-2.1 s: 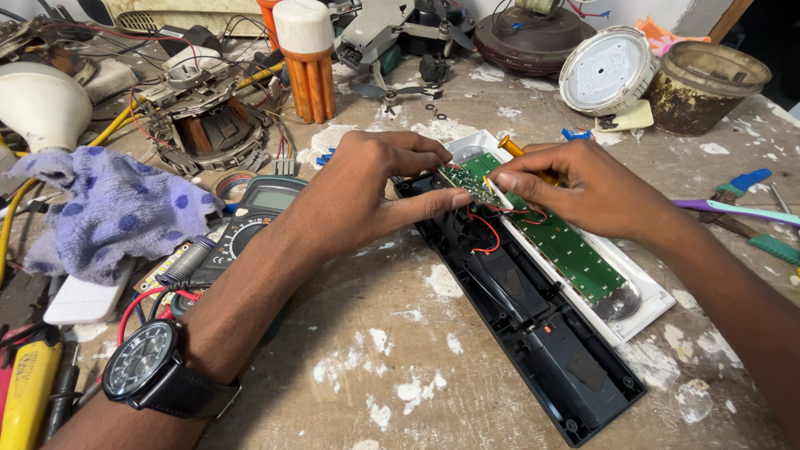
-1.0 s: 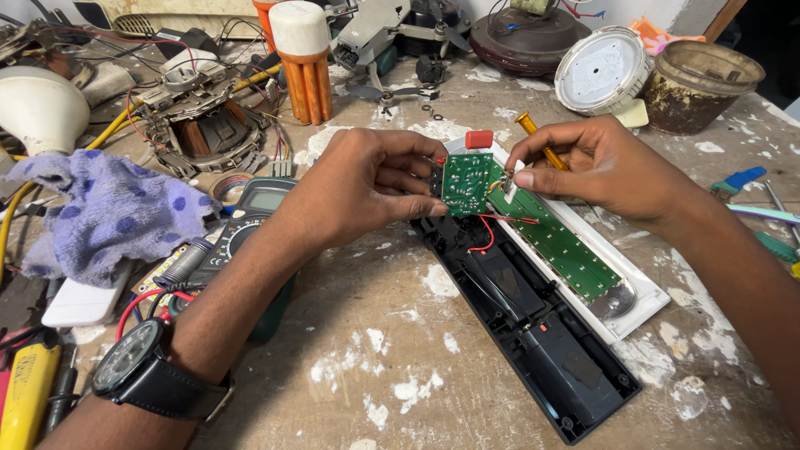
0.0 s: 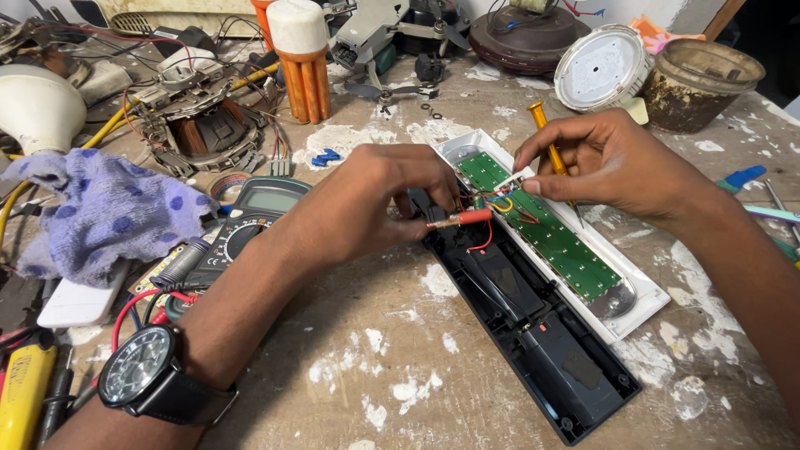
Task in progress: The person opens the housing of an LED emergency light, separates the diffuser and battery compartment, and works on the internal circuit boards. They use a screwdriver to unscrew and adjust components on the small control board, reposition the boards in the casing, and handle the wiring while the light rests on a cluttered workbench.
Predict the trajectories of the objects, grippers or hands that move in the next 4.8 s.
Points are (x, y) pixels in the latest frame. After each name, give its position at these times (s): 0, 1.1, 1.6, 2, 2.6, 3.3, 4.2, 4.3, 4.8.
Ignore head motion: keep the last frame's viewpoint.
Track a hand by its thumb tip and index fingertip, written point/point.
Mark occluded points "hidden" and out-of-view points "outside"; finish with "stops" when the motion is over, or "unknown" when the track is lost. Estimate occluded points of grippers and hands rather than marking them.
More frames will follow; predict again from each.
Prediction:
small green control circuit board: (448, 219) (528, 264) (517, 260) (514, 262) (516, 261) (519, 261) (521, 266) (521, 267) (522, 219)
gold precision screwdriver: (555, 157) (560, 166) (556, 169) (552, 173) (581, 144) (534, 187) (563, 187) (559, 188) (615, 163)
small white wired switch board: (514, 181) (517, 198) (514, 201) (506, 203) (514, 206) (514, 206) (514, 206) (514, 206) hidden
left hand: (427, 231)/(450, 200) (476, 279)/(490, 248) (473, 271)/(475, 222) (475, 273)/(481, 222) (484, 278)/(487, 232) (482, 280)/(487, 238) (491, 290)/(503, 247) (494, 295)/(505, 244) (492, 227)/(490, 214)
right hand: (533, 193)/(520, 169) (541, 205)/(525, 186) (537, 209)/(523, 190) (532, 213)/(520, 198) (588, 140)/(567, 71) (520, 192)/(512, 130) (525, 162)/(532, 138) (522, 165)/(531, 141) (588, 92)/(560, 98)

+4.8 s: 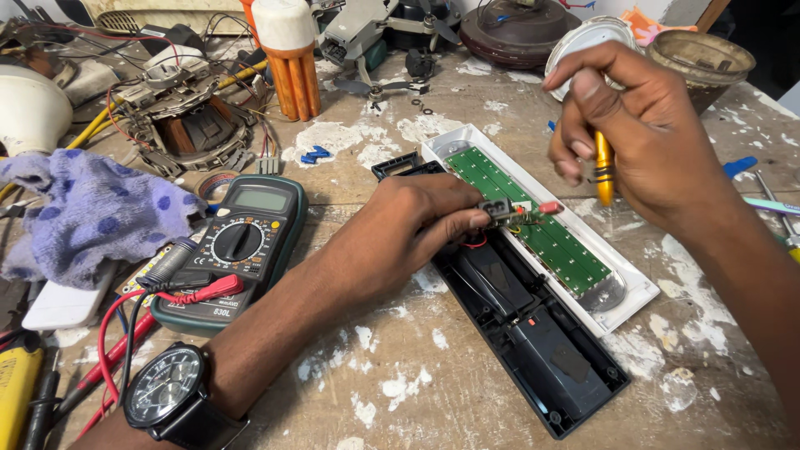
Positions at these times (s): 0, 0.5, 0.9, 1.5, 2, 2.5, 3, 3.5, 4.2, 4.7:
small green control circuit board: (512, 214) (496, 198) (491, 198) (492, 189) (493, 201) (494, 209) (492, 203) (487, 194) (481, 187) (478, 189)
gold precision screwdriver: (604, 156) (555, 160) (553, 165) (549, 165) (551, 164) (543, 166) (546, 163) (551, 155) (523, 174) (520, 188)
left hand: (482, 222)/(481, 209) (466, 195)/(472, 208) (469, 196)/(467, 209) (471, 210)/(463, 196) (479, 244)/(477, 206) (482, 251)/(487, 183) (479, 239)/(497, 172) (460, 223)/(474, 162) (465, 218)/(465, 164) (468, 223)/(465, 171)
right hand: (576, 85)/(548, 91) (504, 204)/(502, 178) (504, 199)/(500, 180) (508, 190)/(496, 173) (517, 198)/(501, 180) (516, 199)/(499, 187) (517, 192)/(499, 177) (507, 193)/(495, 158) (499, 196)/(494, 169) (504, 200)/(493, 172)

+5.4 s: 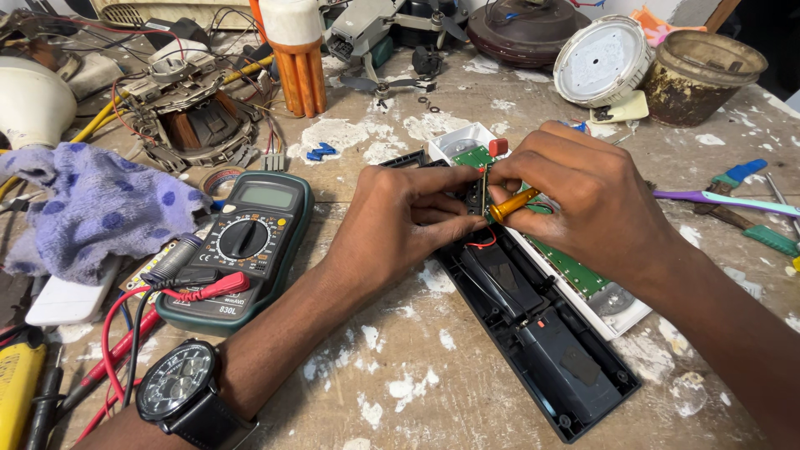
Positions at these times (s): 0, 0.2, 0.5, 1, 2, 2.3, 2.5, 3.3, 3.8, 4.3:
gold precision screwdriver: (522, 199) (519, 202) (512, 211) (517, 211) (509, 227) (510, 225) (509, 219) (544, 180) (532, 198) (523, 197)
left hand: (472, 225)/(473, 169) (470, 225)/(469, 168) (471, 225)/(469, 170) (471, 223)/(469, 170) (472, 225)/(470, 175) (471, 227)/(469, 179) (471, 223)/(470, 175) (463, 202)/(469, 168) (471, 211)/(470, 187) (465, 205)/(463, 185)
right hand: (507, 210)/(505, 181) (504, 204)/(500, 179) (495, 198)/(490, 175) (495, 196)/(496, 178) (489, 203)/(481, 177) (490, 204)/(480, 179) (486, 199)/(482, 179) (504, 199)/(493, 175) (487, 215)/(486, 195) (484, 216)/(479, 192)

